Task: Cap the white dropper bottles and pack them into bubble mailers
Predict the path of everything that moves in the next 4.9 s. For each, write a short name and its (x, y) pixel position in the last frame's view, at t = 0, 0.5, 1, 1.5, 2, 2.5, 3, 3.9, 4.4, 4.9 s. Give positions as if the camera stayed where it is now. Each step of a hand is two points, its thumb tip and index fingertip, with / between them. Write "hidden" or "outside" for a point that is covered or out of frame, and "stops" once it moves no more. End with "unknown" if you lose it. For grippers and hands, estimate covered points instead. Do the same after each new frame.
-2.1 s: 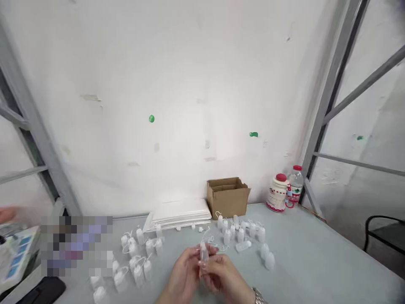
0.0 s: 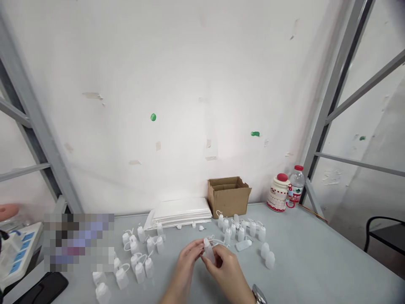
white dropper bottle with tether: (209, 252) (210, 252) (207, 254) (213, 243) (211, 245) (207, 251) (208, 249) (206, 261) (206, 255) (207, 249)
white nozzle cap: (201, 227) (201, 227) (201, 227) (201, 227) (198, 230) (195, 233) (196, 248) (198, 251) (201, 246) (201, 242)
left hand: (204, 245)/(209, 241) (205, 247)/(212, 241) (208, 250)/(212, 246) (193, 239)/(195, 235) (198, 234)/(205, 225) (194, 235)/(198, 228) (196, 238)/(197, 235) (199, 239)/(198, 238) (202, 242)/(201, 240) (200, 239)/(200, 237)
right hand: (204, 256)/(211, 265) (205, 254)/(203, 251) (206, 259)/(203, 253) (210, 246)/(213, 255) (211, 248)/(213, 252) (211, 256)/(206, 253) (210, 256)/(209, 259) (209, 268)/(208, 274) (207, 262)/(207, 259) (207, 247)/(207, 253)

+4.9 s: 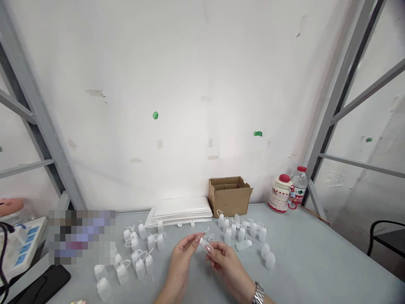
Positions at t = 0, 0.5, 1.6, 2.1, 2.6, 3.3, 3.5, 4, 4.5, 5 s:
right hand: (207, 246)/(207, 252) (211, 241)/(206, 248) (208, 247)/(206, 245) (214, 235)/(206, 258) (215, 234)/(208, 256) (210, 242)/(209, 253) (210, 242)/(208, 250) (213, 238)/(209, 264) (211, 240)/(205, 264) (209, 245)/(206, 258)

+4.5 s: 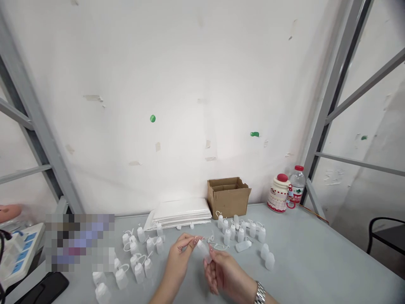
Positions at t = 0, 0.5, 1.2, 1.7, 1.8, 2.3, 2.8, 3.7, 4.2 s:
white dropper bottle with tether: (204, 250) (206, 252) (212, 240) (206, 245) (207, 246) (207, 245) (208, 247) (204, 251) (272, 228)
white nozzle cap: (199, 243) (201, 246) (207, 234) (201, 242) (202, 242) (202, 243) (201, 244) (198, 245) (273, 223)
left hand: (198, 238)/(203, 240) (201, 238)/(205, 243) (196, 234)/(198, 235) (193, 232)/(198, 228) (194, 233)/(199, 228) (195, 234)/(200, 231) (195, 235)/(200, 234) (199, 236)/(205, 239) (205, 251)/(207, 239)
right hand: (210, 242)/(204, 266) (208, 247)/(206, 260) (217, 235)/(211, 250) (214, 246)/(211, 258) (214, 246)/(211, 256) (213, 247)/(210, 253) (213, 252)/(210, 251) (204, 255)/(207, 262) (269, 225)/(269, 222)

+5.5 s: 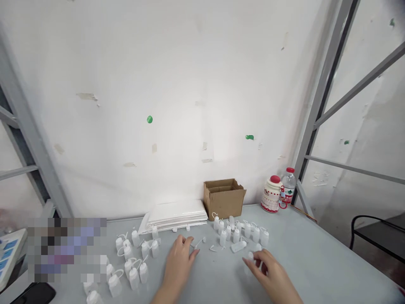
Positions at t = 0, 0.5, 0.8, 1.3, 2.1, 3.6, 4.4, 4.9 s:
white dropper bottle: (254, 256) (205, 249) stops
thin white plastic cap tether: (198, 244) (194, 243) (196, 241) (203, 239) (200, 239) (198, 233) (194, 234) (190, 239)
left hand: (193, 249)/(194, 240) (187, 231)/(189, 232) (192, 235)/(192, 233) (195, 239)/(194, 237) (199, 238)/(201, 240) (200, 242)/(205, 237) stops
right hand: (246, 257)/(252, 266) (202, 240)/(202, 243) (199, 253)/(199, 250) (201, 255)/(199, 250) (202, 254)/(199, 249) (202, 253)/(203, 251) (202, 252)/(202, 254) (206, 254)/(200, 243)

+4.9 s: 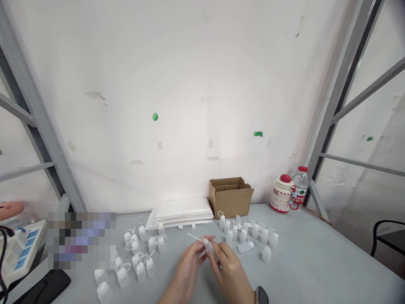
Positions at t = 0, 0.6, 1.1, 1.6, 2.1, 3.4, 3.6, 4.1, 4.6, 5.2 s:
thin white plastic cap tether: (196, 238) (196, 238) (207, 230) (199, 233) (200, 230) (203, 230) (202, 231) (200, 233) (202, 231) (203, 231)
right hand: (212, 254)/(206, 243) (208, 253)/(203, 253) (208, 249)/(210, 267) (210, 249)/(212, 263) (206, 250)/(203, 258) (206, 255)/(207, 256) (205, 255)/(208, 258) (206, 258)/(206, 260) (205, 254)/(206, 256) (202, 253)/(206, 257)

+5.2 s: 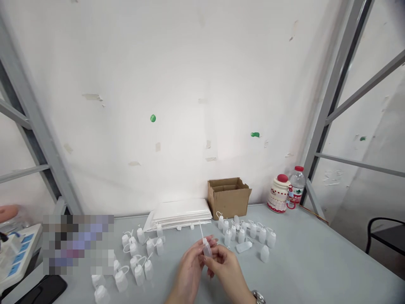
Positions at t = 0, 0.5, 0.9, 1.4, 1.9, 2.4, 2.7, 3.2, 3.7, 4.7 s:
white nozzle cap: (192, 226) (192, 226) hidden hidden hidden hidden hidden (196, 234) (199, 239) (203, 241)
thin white plastic cap tether: (202, 231) (206, 228) (204, 227) (203, 228) (202, 228) (202, 229) (202, 229) (201, 232) (196, 231) (207, 242)
left hand: (203, 245)/(211, 238) (199, 238)/(205, 235) (197, 237)/(197, 223) (195, 238)/(198, 225) (196, 237)/(199, 229) (195, 236)/(199, 228) (197, 236)/(199, 227) (191, 234)/(192, 230) (197, 237)/(196, 235) (201, 238)/(201, 236)
right hand: (201, 254)/(204, 258) (207, 247)/(208, 252) (206, 246)/(207, 251) (204, 248)/(206, 252) (204, 247)/(206, 251) (205, 248)/(207, 252) (205, 248)/(206, 253) (207, 252)/(211, 255) (207, 252)/(210, 256) (206, 246)/(205, 261)

